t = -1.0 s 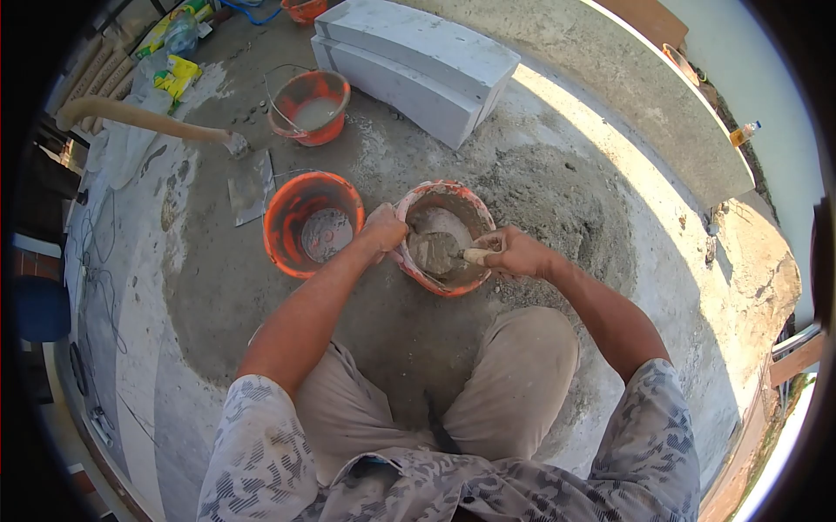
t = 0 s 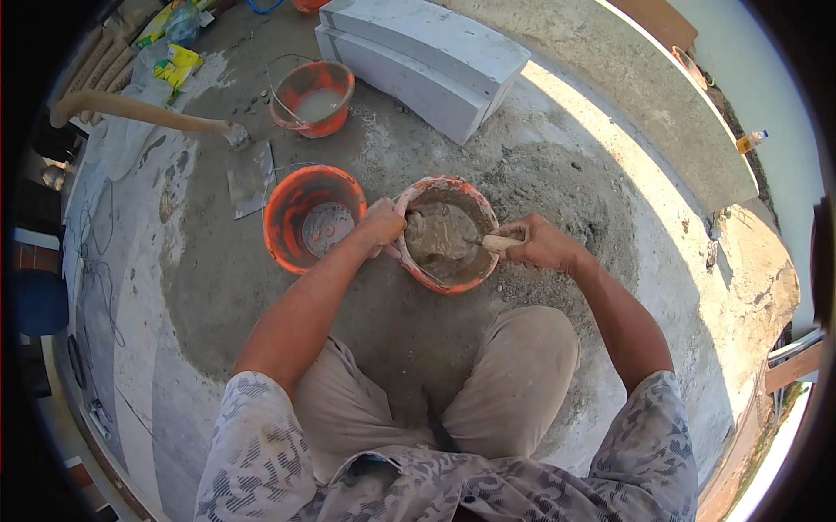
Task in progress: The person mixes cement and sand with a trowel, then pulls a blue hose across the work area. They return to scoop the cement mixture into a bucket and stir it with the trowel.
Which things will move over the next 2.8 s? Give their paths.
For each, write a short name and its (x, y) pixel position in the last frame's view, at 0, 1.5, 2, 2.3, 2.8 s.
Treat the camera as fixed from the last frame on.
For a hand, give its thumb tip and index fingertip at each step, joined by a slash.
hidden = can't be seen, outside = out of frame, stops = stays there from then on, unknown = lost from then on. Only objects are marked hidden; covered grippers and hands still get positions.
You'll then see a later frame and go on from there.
wooden-handled trowel: (470, 240) (466, 230) (429, 216) (469, 194) (470, 205)
right hand: (504, 254)/(496, 245) (497, 242)/(494, 239) (458, 220)/(455, 212) (502, 213)/(503, 211) (500, 231)/(499, 218)

